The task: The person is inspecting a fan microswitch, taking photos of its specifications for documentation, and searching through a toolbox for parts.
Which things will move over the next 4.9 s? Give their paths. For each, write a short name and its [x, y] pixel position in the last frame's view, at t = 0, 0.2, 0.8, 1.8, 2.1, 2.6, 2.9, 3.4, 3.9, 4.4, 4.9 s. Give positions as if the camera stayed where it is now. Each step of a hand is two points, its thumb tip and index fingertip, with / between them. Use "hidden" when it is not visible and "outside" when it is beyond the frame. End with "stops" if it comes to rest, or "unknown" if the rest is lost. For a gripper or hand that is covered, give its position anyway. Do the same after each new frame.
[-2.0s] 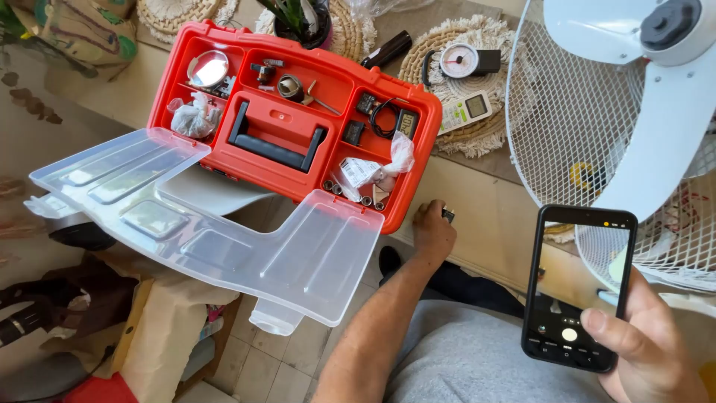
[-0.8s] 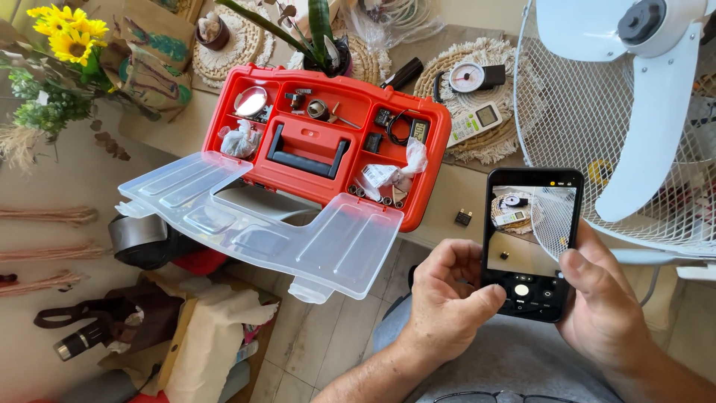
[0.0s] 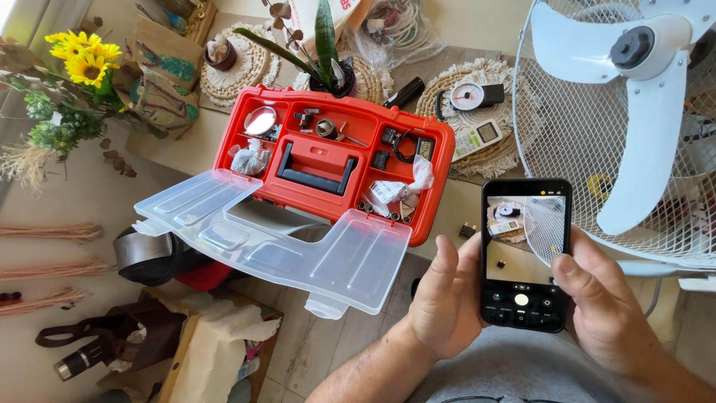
black smartphone: [525, 255] [518, 255] [516, 234] [521, 249] [516, 244] [510, 240] [512, 241] [520, 248] [528, 256] [535, 263] [535, 263]
left hand: [442, 239]/[524, 226] [428, 236]/[517, 224] [419, 224]/[512, 210] [417, 245]/[522, 227] [412, 242]/[516, 218] [407, 238]/[512, 214] [410, 239]/[513, 217] [418, 244]/[525, 230] [423, 253]/[532, 235] [426, 258]/[535, 240] [421, 260]/[537, 244]
right hand: [558, 256]/[524, 211] [552, 256]/[510, 215] [573, 239]/[582, 201] [526, 276]/[557, 232] [521, 288]/[557, 221] [516, 286]/[552, 217] [520, 284]/[553, 218] [529, 271]/[555, 231] [545, 267]/[555, 248] [545, 276]/[560, 252] [553, 283]/[572, 250]

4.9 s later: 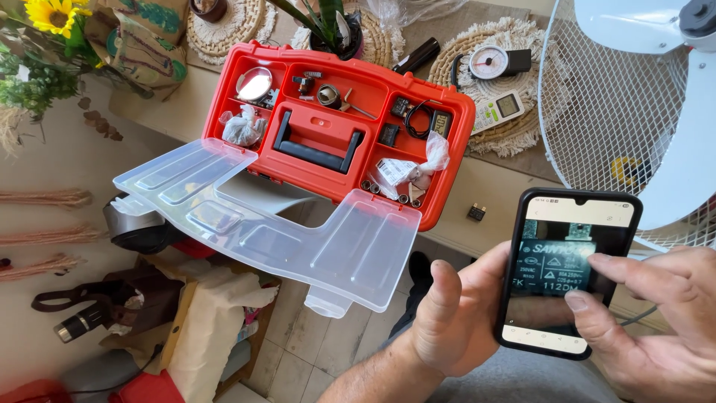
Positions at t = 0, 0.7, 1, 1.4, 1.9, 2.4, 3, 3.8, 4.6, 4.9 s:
left hand: [437, 266]/[565, 246] [434, 268]/[565, 247] [435, 268]/[564, 247] [438, 269]/[565, 245] [440, 268]/[568, 245] [442, 268]/[569, 246] [447, 274]/[572, 249] [444, 273]/[562, 244] [469, 261]/[566, 245] [473, 252]/[555, 236]
right hand: [578, 289]/[604, 255] [576, 288]/[603, 254] [575, 290]/[601, 257] [568, 289]/[599, 255] [572, 288]/[601, 257] [573, 287]/[601, 257] [572, 290]/[599, 261] [568, 294]/[598, 258] [578, 269]/[585, 254] [563, 275]/[576, 250]

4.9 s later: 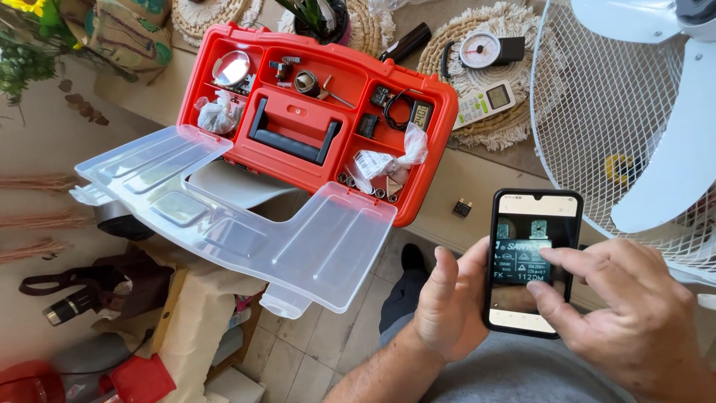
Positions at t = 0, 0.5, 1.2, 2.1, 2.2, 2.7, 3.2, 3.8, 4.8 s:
black smartphone: [533, 263] [519, 252] [501, 235] [514, 217] [510, 215] [509, 211] [509, 217] stops
small black microswitch: [462, 208] [462, 208] [462, 208] [462, 208] [462, 208] [477, 209] [379, 186] [393, 137] [391, 141]
left hand: [439, 251]/[531, 235] [443, 243]/[516, 229] [450, 225]/[501, 217] [470, 229]/[454, 219] [471, 222]/[451, 204] [477, 209]/[473, 210] [371, 204]/[387, 160] [388, 141]/[384, 135] [23, 150]/[9, 148]
right hand: [535, 276]/[549, 251] [520, 266]/[527, 245] [529, 237]/[503, 232] [519, 215]/[522, 211] [515, 213]/[517, 209] [521, 219]/[527, 213] [512, 243]/[531, 220] [489, 236]/[510, 218] [378, 239]/[376, 219]

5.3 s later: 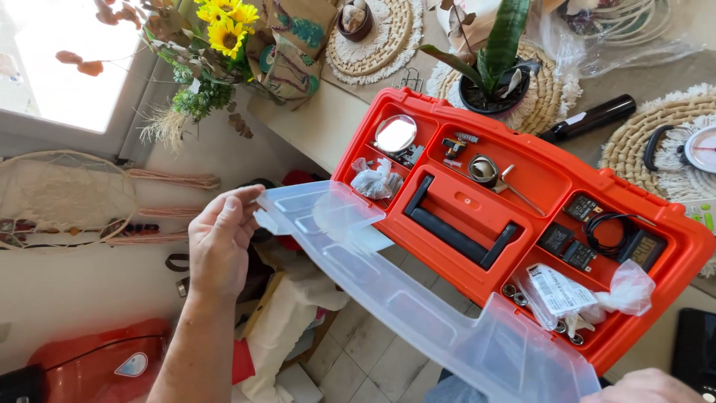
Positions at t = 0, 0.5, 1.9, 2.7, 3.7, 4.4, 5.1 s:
clear plastic organizer lid: [403, 293] [499, 181] [505, 188] [505, 188] [482, 208] hidden hidden
red toolbox with hinged lid: [503, 218] [503, 218] [503, 218] [508, 226] [518, 225] [502, 218] [465, 237]
left hand: [236, 197]/[258, 186] [397, 107]/[383, 89] [451, 88]/[424, 108] [455, 66]/[434, 92] [433, 72]/[411, 82] [352, 119]/[356, 144] [300, 164]/[320, 162]
right hand: outside [644, 261]/[701, 220] [615, 175]/[600, 205] [607, 177]/[591, 195] [606, 175]/[590, 200] unknown

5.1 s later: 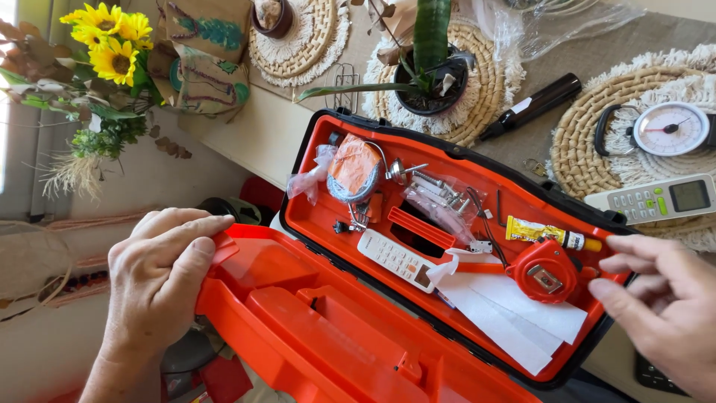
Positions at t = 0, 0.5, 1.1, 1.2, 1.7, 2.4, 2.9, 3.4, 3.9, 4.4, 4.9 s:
red toolbox with hinged lid: [408, 280] [413, 287] [388, 292] [381, 291] [376, 288] [377, 286] stops
round plastic-wrapped part: [355, 169] [355, 169] [344, 168] [342, 166] [355, 114] [349, 147] stops
red tape measure: [545, 273] [535, 278] [461, 317] stops
white paper sheets: [509, 311] [509, 311] [509, 311] [509, 311] [509, 311] [509, 311] [513, 330] [516, 305] [504, 306] [484, 259] [460, 274]
left hand: [199, 239]/[229, 223] [196, 249]/[226, 230] [196, 246]/[228, 232] [195, 248]/[228, 232] [190, 253]/[222, 236] [188, 253]/[220, 235] [190, 249]/[223, 232] [191, 250]/[223, 234] [192, 249]/[222, 230] stops
right hand: [598, 281]/[613, 237] [532, 292]/[536, 235] [369, 181]/[359, 179] [365, 172]/[361, 173] [376, 125]/[369, 91] [366, 162]/[385, 137] [445, 268]/[424, 267] [497, 257]/[500, 264] [512, 316]/[478, 249] [554, 287]/[491, 254] [493, 320]/[485, 290]

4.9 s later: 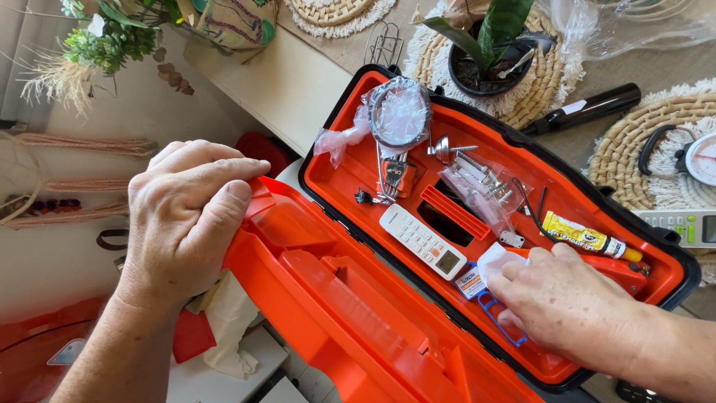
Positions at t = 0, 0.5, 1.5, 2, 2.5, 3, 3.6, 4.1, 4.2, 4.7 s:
red tape measure: [562, 311] [562, 311] [562, 311] [562, 311] [594, 286] [577, 301] [540, 327] [558, 293] [547, 293] [564, 305]
white paper sheets: [500, 266] [552, 304] stops
clear bag of screws and wall plugs: [483, 190] [468, 181] [482, 178] [490, 186] stops
left hand: [236, 180]/[265, 169] [239, 176]/[266, 167] [238, 179]/[267, 166] [231, 183]/[263, 170] [230, 181]/[263, 170] [233, 176]/[263, 165] [231, 169]/[259, 158] [236, 168]/[263, 157] [237, 168]/[265, 158] [243, 166]/[270, 156]
right hand: [503, 318]/[501, 287] [478, 217]/[483, 175] [500, 196]/[491, 185] [601, 196]/[604, 169] [580, 300]/[588, 263] [566, 322]/[584, 277] [531, 352]/[539, 332] [549, 276]/[566, 279] [539, 257]/[549, 272] [530, 240]/[504, 235]

